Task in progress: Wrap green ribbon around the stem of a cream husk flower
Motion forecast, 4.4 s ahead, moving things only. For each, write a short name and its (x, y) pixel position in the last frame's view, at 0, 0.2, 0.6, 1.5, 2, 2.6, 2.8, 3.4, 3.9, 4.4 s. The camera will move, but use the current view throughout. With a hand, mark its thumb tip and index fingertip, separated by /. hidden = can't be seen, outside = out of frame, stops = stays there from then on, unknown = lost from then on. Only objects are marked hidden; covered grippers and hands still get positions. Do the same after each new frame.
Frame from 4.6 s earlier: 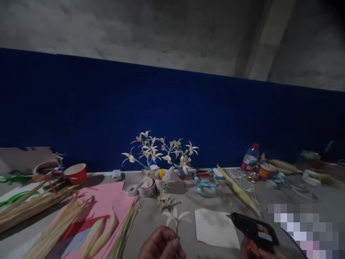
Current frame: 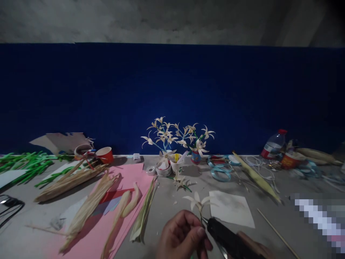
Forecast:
cream husk flower: (198, 203) (197, 201) (180, 198) (157, 206) (176, 204) (191, 211) (188, 208) (194, 210) stops
green ribbon: hidden hidden hidden (174, 229) (195, 232) (202, 239) (200, 236) (208, 254) (205, 247) (210, 232)
left hand: (204, 224)/(199, 231) (204, 224)/(199, 231) (185, 219)/(182, 224) (158, 224)/(158, 230) (177, 222)/(177, 230) (195, 227)/(189, 233) (193, 224)/(189, 231) (196, 229)/(191, 237) (197, 233)/(192, 241) (199, 236)/(192, 242)

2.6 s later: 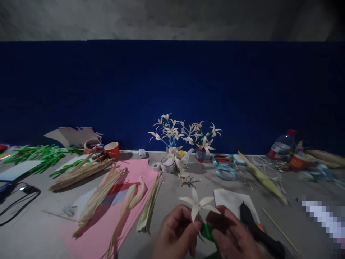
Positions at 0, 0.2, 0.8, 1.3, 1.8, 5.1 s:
green ribbon: (208, 232) (206, 229) (215, 246) (211, 240) (217, 227) (198, 226)
left hand: (201, 220)/(195, 227) (200, 217)/(195, 224) (203, 223)/(197, 230) (204, 226)/(198, 233) (206, 229)/(198, 235) (196, 213)/(193, 213)
right hand: (211, 225)/(208, 221) (209, 224)/(210, 228) (205, 214)/(215, 223) (206, 212)/(214, 224) (206, 214)/(215, 227) unknown

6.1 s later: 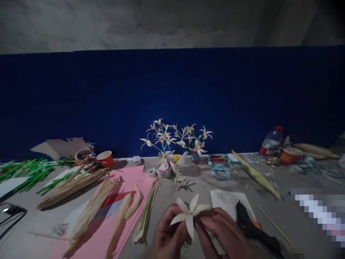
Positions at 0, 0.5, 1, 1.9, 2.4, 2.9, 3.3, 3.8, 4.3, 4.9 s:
cream husk flower: (190, 214) (189, 214) (193, 215) (185, 206) (190, 207) (192, 206) (191, 204) (194, 207) (193, 211) (192, 213)
green ribbon: (193, 229) (188, 245) (189, 247) (190, 249) (192, 252) (188, 258) outside (187, 245) (202, 251) (208, 250)
left hand: (191, 219)/(187, 225) (189, 217)/(186, 220) (187, 220)/(189, 205) (188, 212)/(187, 204) (196, 214)/(192, 212) (197, 214)/(194, 213) (196, 211)/(193, 213) (195, 212)/(195, 215) (196, 220)/(193, 222) (193, 222)/(193, 216)
right hand: (200, 226)/(194, 227) (200, 224)/(195, 228) (202, 222)/(197, 226) (202, 222)/(196, 219) (204, 219)/(200, 223) (204, 217)/(202, 223) (204, 217)/(200, 221) (203, 216)/(202, 223) (200, 220)/(200, 228) (201, 220)/(200, 228)

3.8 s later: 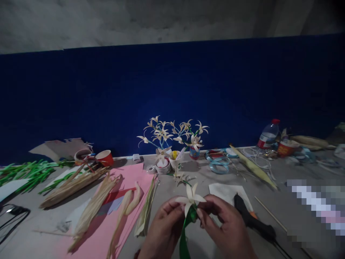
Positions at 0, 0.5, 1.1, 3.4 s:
cream husk flower: (191, 200) (190, 204) (190, 206) (189, 211)
green ribbon: (185, 235) (198, 241) (205, 239) (225, 228)
left hand: (192, 205)/(192, 207) (193, 212)/(190, 214) (190, 214)/(190, 209) (192, 212)/(190, 220)

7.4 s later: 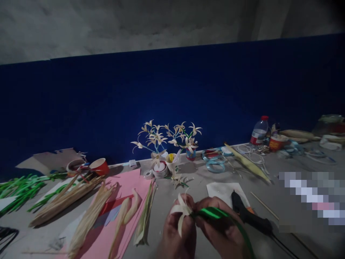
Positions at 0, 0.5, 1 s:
green ribbon: (222, 215) (222, 212) (217, 222)
right hand: (198, 214)/(200, 221) (195, 217)/(199, 221) (203, 218)/(201, 223)

